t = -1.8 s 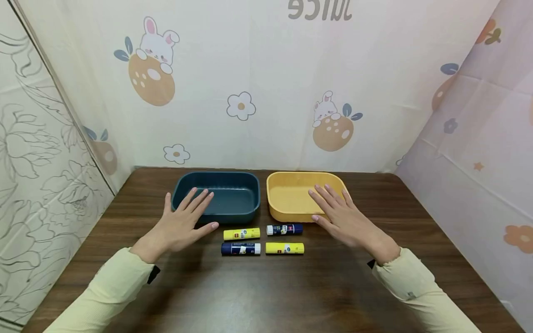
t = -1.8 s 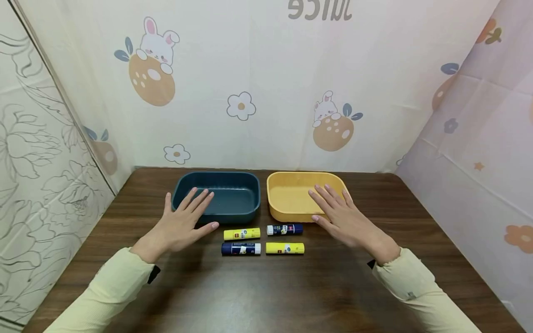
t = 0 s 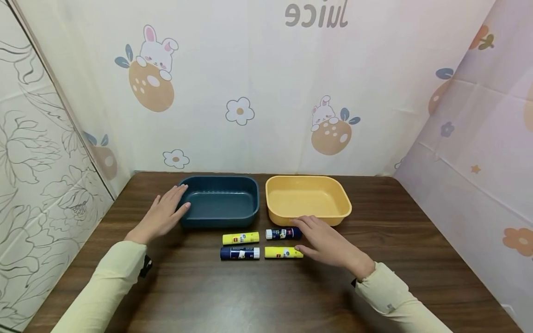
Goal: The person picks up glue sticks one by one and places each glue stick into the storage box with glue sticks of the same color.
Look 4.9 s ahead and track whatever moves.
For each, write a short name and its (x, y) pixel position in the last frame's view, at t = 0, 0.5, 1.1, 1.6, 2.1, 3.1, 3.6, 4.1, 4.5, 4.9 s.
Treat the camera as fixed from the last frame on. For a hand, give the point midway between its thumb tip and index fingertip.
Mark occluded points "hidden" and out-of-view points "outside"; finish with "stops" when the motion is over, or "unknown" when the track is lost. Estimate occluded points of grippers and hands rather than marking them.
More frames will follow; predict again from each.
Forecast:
yellow glue stick: (284, 253) (284, 253) (284, 253) (284, 253) (283, 253) (285, 250) (288, 242) (291, 234) (297, 223) (302, 211)
right hand: (301, 236) (295, 249) (293, 253) (293, 254) (292, 255) (294, 253) (297, 246) (304, 239) (309, 227) (314, 215)

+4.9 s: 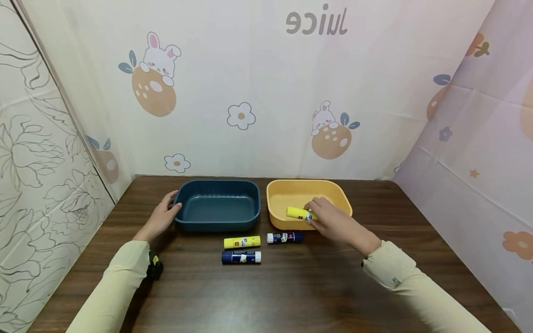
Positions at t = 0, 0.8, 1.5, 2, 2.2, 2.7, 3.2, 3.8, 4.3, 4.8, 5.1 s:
yellow glue stick: (303, 215) (308, 199) (313, 199) (311, 201) (311, 201) (311, 202) (310, 201) (310, 197) stops
right hand: (315, 218) (320, 202) (324, 203) (322, 203) (321, 204) (321, 205) (320, 203) (325, 199) (319, 204) (308, 218) (302, 230)

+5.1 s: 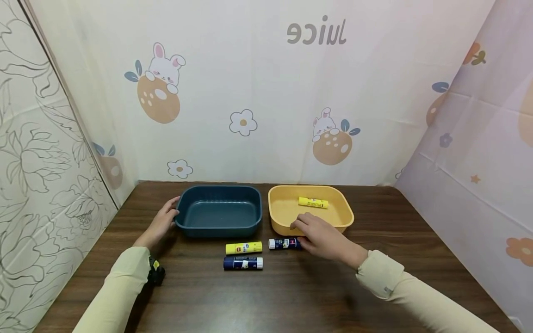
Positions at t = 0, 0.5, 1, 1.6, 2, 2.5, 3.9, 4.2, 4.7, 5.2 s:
dark blue glue stick: (286, 243) (286, 243) (287, 243) (286, 243) (287, 245) (286, 244) (271, 215) (269, 207) (262, 197) (251, 195)
right hand: (303, 235) (300, 246) (297, 248) (296, 246) (297, 248) (297, 247) (282, 216) (281, 209) (273, 198) (263, 196)

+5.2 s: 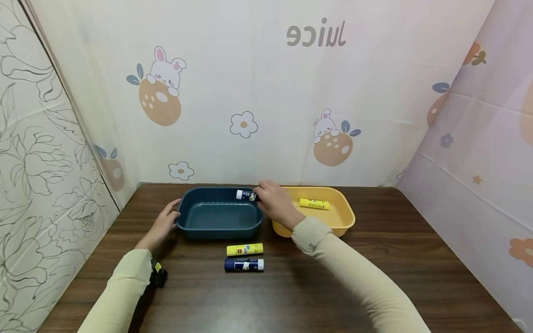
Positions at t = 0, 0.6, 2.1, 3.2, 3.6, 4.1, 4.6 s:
dark blue glue stick: (252, 196) (240, 200) (236, 212) stops
right hand: (263, 197) (251, 200) (246, 212) (257, 208) (261, 224) (262, 239) (258, 260)

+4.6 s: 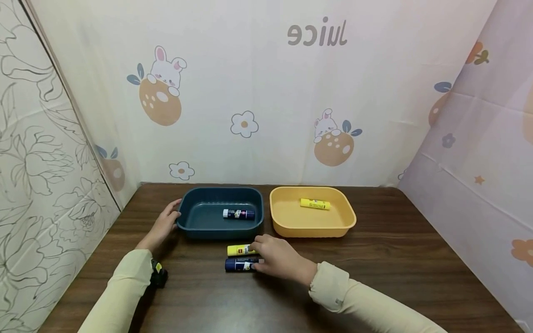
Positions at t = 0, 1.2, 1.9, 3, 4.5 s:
dark blue glue stick: (245, 265) (244, 268) (245, 265) (241, 231) (235, 206)
right hand: (259, 260) (258, 270) (259, 265) (255, 232) (248, 209)

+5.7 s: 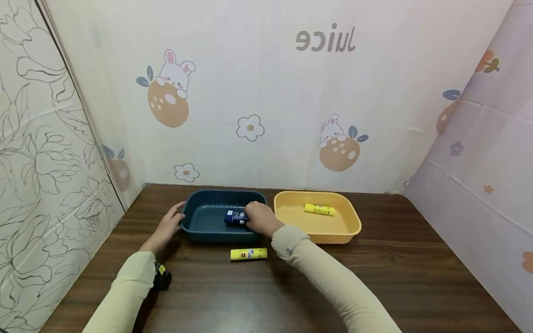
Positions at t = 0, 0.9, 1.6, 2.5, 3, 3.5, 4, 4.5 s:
right hand: (253, 221) (254, 220) (260, 215) (263, 251) (262, 258) (261, 257) (262, 257) (264, 249)

